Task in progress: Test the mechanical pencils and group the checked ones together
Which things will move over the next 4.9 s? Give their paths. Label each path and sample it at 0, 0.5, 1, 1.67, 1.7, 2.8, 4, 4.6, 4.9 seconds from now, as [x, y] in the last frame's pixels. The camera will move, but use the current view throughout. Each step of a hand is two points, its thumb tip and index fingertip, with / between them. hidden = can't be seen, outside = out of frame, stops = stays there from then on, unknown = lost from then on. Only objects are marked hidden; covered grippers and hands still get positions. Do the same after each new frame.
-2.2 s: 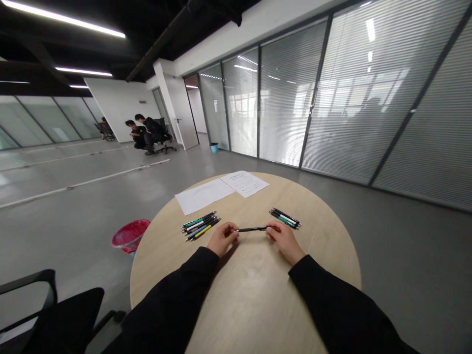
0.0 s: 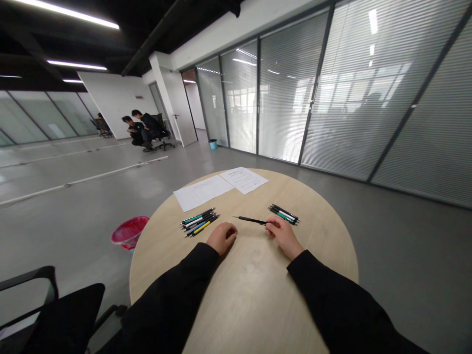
black mechanical pencil body: [253, 220] [253, 221] [253, 221] [253, 224] [253, 224] [264, 216] [257, 227] stops
thin dark refill: [236, 217] [236, 218] [235, 219] [235, 223] [235, 223] [233, 216] [238, 222] [242, 224] [242, 225]
left hand: [235, 236]/[237, 235] [234, 238]/[238, 236] [234, 227]/[233, 227] [233, 223]/[232, 227] [233, 223]/[232, 227] [226, 217]/[223, 221] [233, 221]/[230, 226] stops
right hand: [265, 223]/[265, 224] [265, 223]/[265, 224] [265, 224]/[265, 224] [266, 225]/[265, 226] [265, 225]/[265, 226] [277, 217]/[276, 216] [269, 229]/[268, 232] [263, 229]/[261, 225] [262, 229]/[261, 231]

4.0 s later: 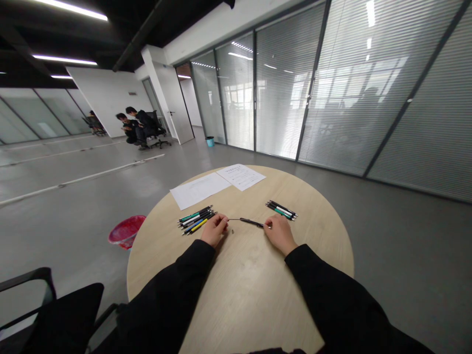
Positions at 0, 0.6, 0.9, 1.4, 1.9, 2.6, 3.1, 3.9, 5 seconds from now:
thin dark refill: [235, 219] [239, 221] [240, 222] [244, 221] [247, 228] stops
left hand: [230, 218]/[227, 223] [232, 220]/[228, 224] [232, 221]/[229, 225] [229, 219]/[227, 223] [226, 226]/[226, 227] stops
right hand: [266, 225]/[266, 228] [261, 225]/[259, 222] [259, 225]/[259, 227] [261, 225]/[260, 228] [263, 231]/[263, 233] [263, 234]/[263, 236] [261, 234]/[263, 236] [261, 233]/[263, 235] [266, 227]/[265, 226]

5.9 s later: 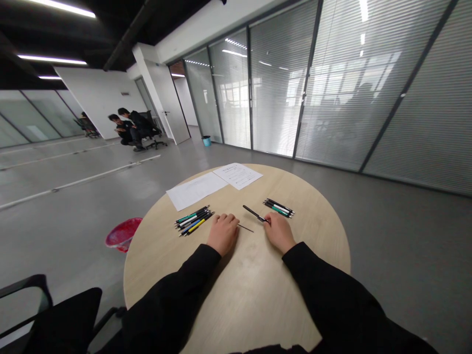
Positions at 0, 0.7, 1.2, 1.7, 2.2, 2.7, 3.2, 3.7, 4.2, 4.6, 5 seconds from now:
black mechanical pencil body: [255, 213] [257, 210] [260, 206] [254, 209] [252, 212] [252, 214] [247, 219] stops
thin dark refill: [246, 228] [253, 225] [258, 223] [231, 209] [229, 210] [230, 211] [231, 218] [231, 216] [231, 215] [231, 216] hidden
left hand: [237, 226]/[239, 226] [250, 227]/[248, 230] [252, 225]/[252, 227] [226, 213]/[229, 214] [224, 212]/[226, 214] [223, 212]/[227, 213] [229, 217]/[233, 217] [228, 219]/[233, 213] [229, 217]/[231, 216] [230, 217]/[231, 219] [230, 217]/[231, 220]

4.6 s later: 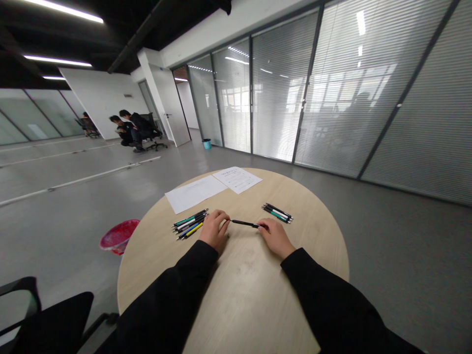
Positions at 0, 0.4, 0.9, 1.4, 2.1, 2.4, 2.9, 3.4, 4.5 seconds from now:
left hand: [229, 221]/[230, 223] [229, 221]/[230, 224] [229, 222]/[230, 222] [228, 224]/[230, 223] [222, 229]/[226, 229] [224, 231]/[225, 234] [224, 227]/[224, 232] [224, 223]/[225, 225] [226, 224]/[227, 226]

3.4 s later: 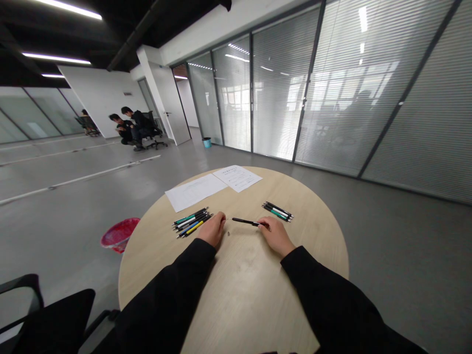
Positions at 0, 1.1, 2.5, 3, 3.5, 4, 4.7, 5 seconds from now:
left hand: [224, 222]/[225, 223] [226, 222]/[227, 224] [229, 223]/[229, 224] [229, 224]/[229, 225] [230, 224]/[229, 224] [228, 224]/[227, 226] [231, 229]/[226, 234] [228, 223]/[224, 232]

